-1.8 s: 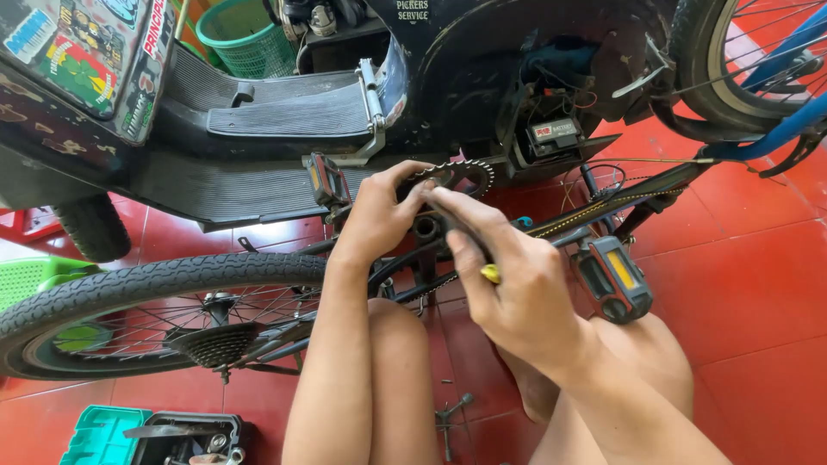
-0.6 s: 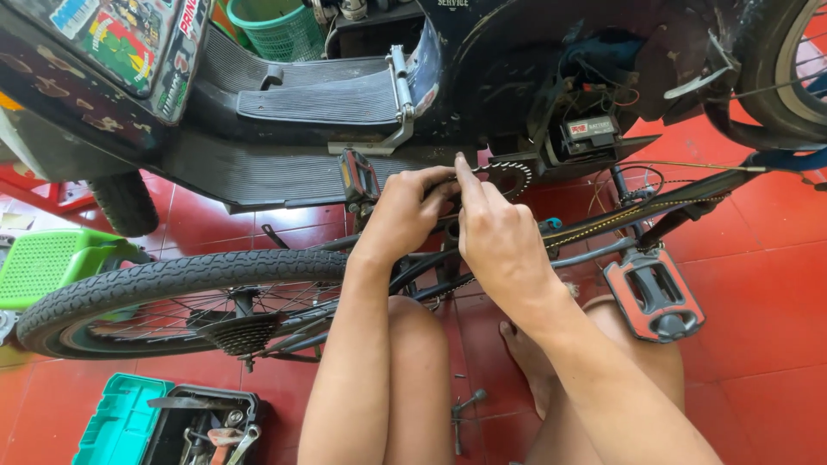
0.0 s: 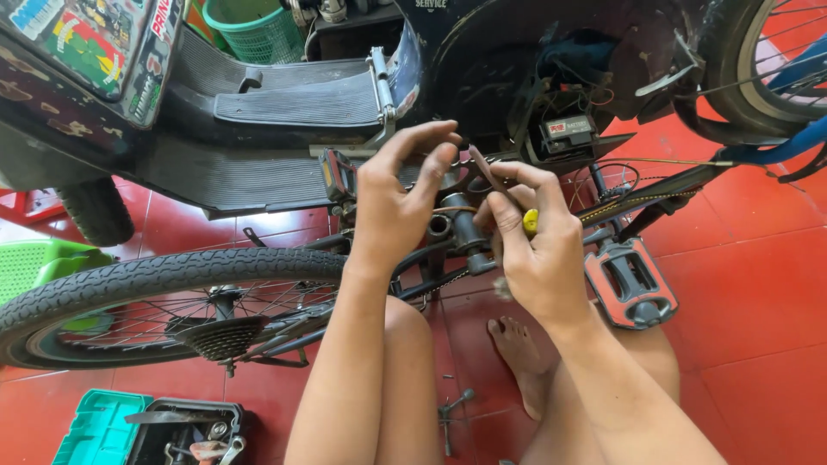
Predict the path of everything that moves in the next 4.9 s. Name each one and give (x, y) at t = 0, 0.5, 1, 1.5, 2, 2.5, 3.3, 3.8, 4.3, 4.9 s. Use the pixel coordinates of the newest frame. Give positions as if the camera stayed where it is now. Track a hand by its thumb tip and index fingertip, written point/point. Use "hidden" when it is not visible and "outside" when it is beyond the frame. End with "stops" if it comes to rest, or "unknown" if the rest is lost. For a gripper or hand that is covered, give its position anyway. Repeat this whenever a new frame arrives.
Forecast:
metal hand file: (492, 178) (452, 172) (439, 188) (442, 189) (441, 186) (441, 182) (386, 145) (468, 184) (444, 183) (441, 182)
yellow-handled paintbrush: (527, 232) (503, 222) (510, 252) (572, 281) (565, 277) (561, 277) (510, 216) (520, 230) (569, 283) (562, 286)
left hand: (452, 150)/(457, 125) (441, 153)/(446, 147) (426, 162)/(431, 157) (429, 159)/(436, 158) (432, 158)/(435, 158) (426, 156)/(429, 157) (351, 131)/(353, 127) (451, 150)/(452, 143) (409, 144)/(412, 142) (427, 163)/(422, 148)
right hand: (496, 195)/(493, 169) (466, 198)/(470, 191) (448, 212)/(463, 208) (447, 211)/(461, 208) (447, 210)/(457, 209) (445, 204)/(462, 201) (480, 203)/(483, 205) (473, 206)/(481, 209) (453, 205)/(467, 218) (448, 215)/(439, 185)

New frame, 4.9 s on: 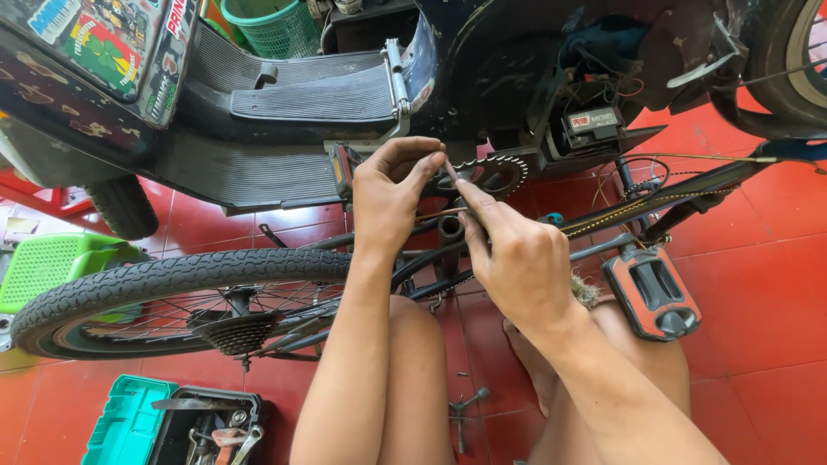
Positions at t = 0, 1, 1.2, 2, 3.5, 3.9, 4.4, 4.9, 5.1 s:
metal hand file: (455, 178) (456, 176) (463, 192) (461, 150) (479, 207) (493, 174) (494, 173) (482, 143) (483, 210)
yellow-handled paintbrush: (580, 291) (581, 289) (596, 311) (570, 267) (563, 283) (566, 268) (565, 268) (548, 235) (571, 279)
left hand: (441, 158)/(436, 142) (444, 155)/(438, 141) (436, 151)/(440, 141) (440, 173)/(448, 147) (458, 173)/(458, 162) (470, 179)/(467, 167) (473, 178)/(472, 167) (471, 172)/(476, 163) (473, 170)/(476, 161)
right hand: (462, 213)/(453, 181) (468, 215)/(452, 176) (480, 240)/(464, 201) (472, 189)/(465, 151) (497, 250)/(484, 216) (508, 225)/(507, 176) (508, 220)/(503, 165) (489, 191)/(485, 144) (500, 245)/(491, 225)

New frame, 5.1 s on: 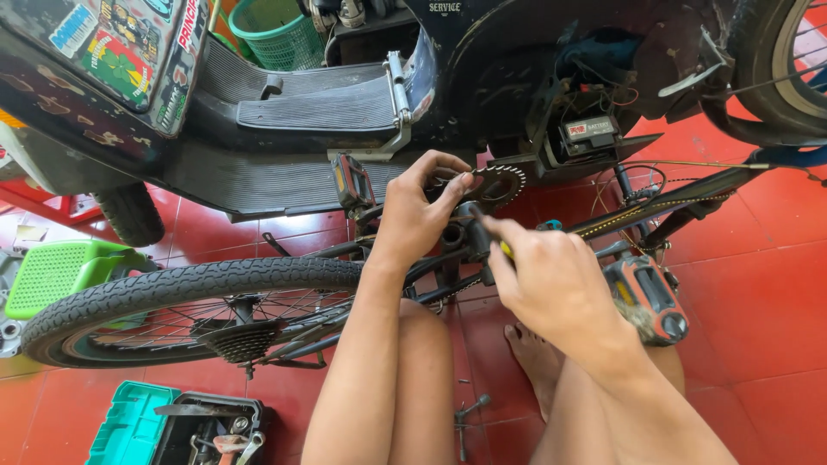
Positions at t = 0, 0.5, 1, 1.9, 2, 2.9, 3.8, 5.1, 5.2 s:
metal hand file: (477, 216) (490, 187) (460, 147) (442, 176) (392, 155) (405, 162) (400, 160) (436, 146) (445, 156)
yellow-handled paintbrush: (562, 282) (523, 244) (519, 232) (525, 242) (540, 244) (513, 198) (515, 131) (639, 165) (642, 166)
left hand: (466, 177)/(469, 169) (450, 184)/(451, 179) (458, 179)/(455, 176) (419, 156)/(445, 156) (369, 146)/(390, 140) (410, 150)/(419, 161) (387, 147)/(409, 152) (438, 152)/(441, 140) (462, 166)/(463, 146)
right hand: (493, 250)/(484, 230) (505, 229)/(492, 187) (466, 189)/(458, 148) (487, 226)/(503, 166) (534, 203)/(524, 169) (491, 189)/(488, 182) (500, 129)/(510, 126) (632, 160)/(641, 152) (633, 159)/(642, 151)

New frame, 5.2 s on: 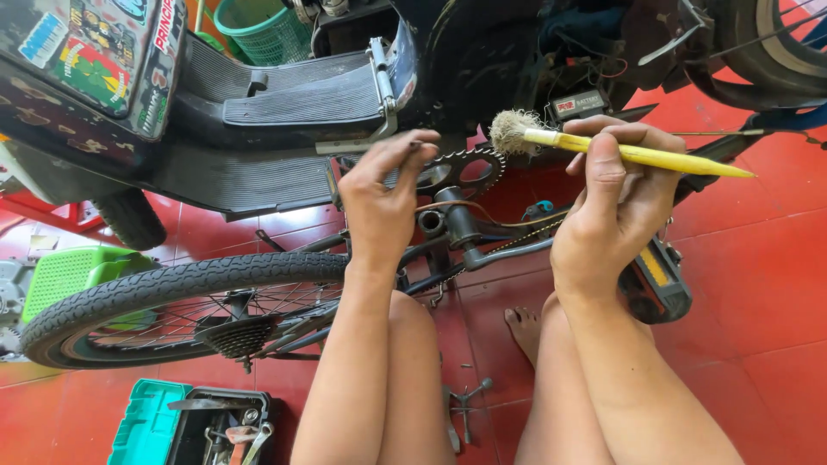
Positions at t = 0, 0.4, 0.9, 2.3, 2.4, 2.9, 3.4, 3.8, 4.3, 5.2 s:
metal hand file: (413, 146) (410, 150) (407, 143) (420, 125) (422, 131) (448, 192) (443, 151) (446, 224) (463, 195) (453, 159)
yellow-handled paintbrush: (614, 151) (619, 153) (620, 154) (440, 159) (440, 163) (450, 256) (443, 223) (442, 280) (503, 219) (467, 211)
left hand: (432, 155)/(432, 135) (403, 142)/(416, 137) (419, 148)/(421, 132) (424, 133)/(398, 110) (428, 140)/(404, 115) (425, 156)/(428, 140) (437, 181)/(436, 174) (431, 178)/(434, 169) (399, 150)/(399, 138) (438, 175)/(437, 163)
right hand: (604, 144)/(613, 135) (605, 144)/(613, 137) (607, 146)/(618, 137) (435, 162)/(443, 155) (437, 163)/(442, 159) (455, 239)/(450, 210) (456, 213)/(444, 149) (465, 277)/(455, 232) (495, 217)/(477, 192) (473, 191)/(462, 157)

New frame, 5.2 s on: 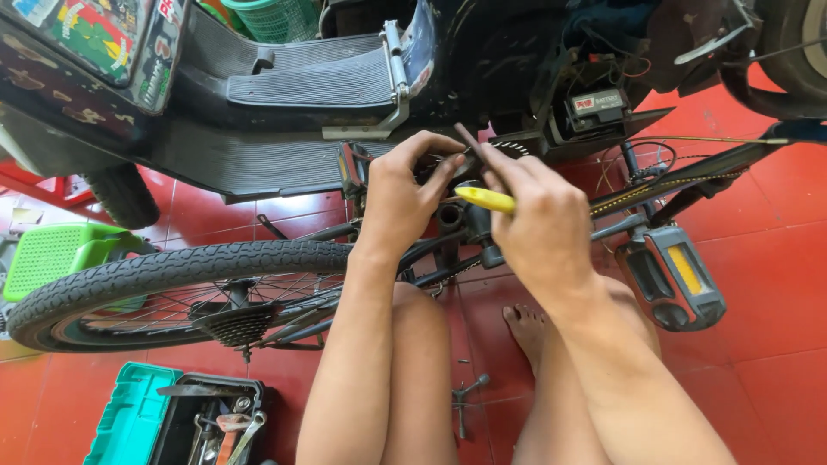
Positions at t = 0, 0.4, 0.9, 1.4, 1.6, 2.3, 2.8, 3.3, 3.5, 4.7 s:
metal hand file: (476, 149) (482, 168) (314, 200) (209, 307) (149, 362) (380, 366) hidden hidden hidden hidden
yellow-handled paintbrush: (498, 201) (495, 233) (602, 202) (445, 254) (440, 251) (365, 410) (379, 358) (407, 307) stops
Y-shaped socket wrench: (460, 395) (460, 395) (460, 395) (460, 395) (460, 395) (460, 395) (460, 395) (452, 392) (456, 398) (524, 338)
gray-brown sandpaper piece: hidden hidden (429, 411) (429, 411) (429, 411) (429, 411) (418, 408) (388, 377) (384, 396) (389, 381)
left hand: (458, 164)/(458, 152) (451, 155)/(466, 157) (333, 200)/(355, 195) (230, 296)/(251, 298) (168, 355)/(187, 349) (382, 373)/(379, 368) (408, 388)/(404, 371) (410, 390)/(393, 378) (403, 344)/(402, 342) (464, 267)/(465, 249)
right hand: (495, 182)/(486, 147) (501, 208)/(484, 174) (594, 207)/(545, 188) (416, 268)/(429, 253) (409, 264)/(411, 259) (433, 386)/(436, 375) (439, 374)/(437, 362) (446, 373)/(458, 365) (451, 398)/(462, 397) (501, 323)/(493, 301)

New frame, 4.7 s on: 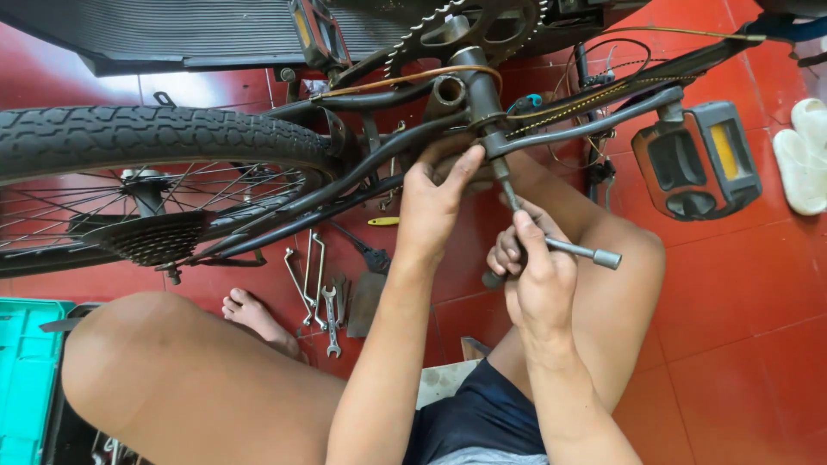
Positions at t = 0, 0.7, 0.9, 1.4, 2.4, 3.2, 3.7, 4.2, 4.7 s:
Y-shaped socket wrench: (532, 238) (528, 237) (524, 237) (526, 234) (537, 226) (561, 233) (516, 229) (511, 213) (513, 210)
left hand: (479, 154)/(470, 137) (479, 153)/(469, 135) (480, 151)/(470, 134) (481, 152)/(477, 143) (461, 137)/(466, 134) (450, 144)/(457, 143) (469, 151)/(473, 145) (466, 149)/(471, 145) (454, 138)/(463, 131)
right hand: (523, 217)/(508, 195) (515, 215)/(505, 188) (517, 212)/(506, 186) (517, 203)/(502, 182) (525, 189)/(498, 169) (546, 201)/(527, 173) (514, 190)/(486, 169) (496, 197)/(498, 173) (502, 190)/(504, 166)

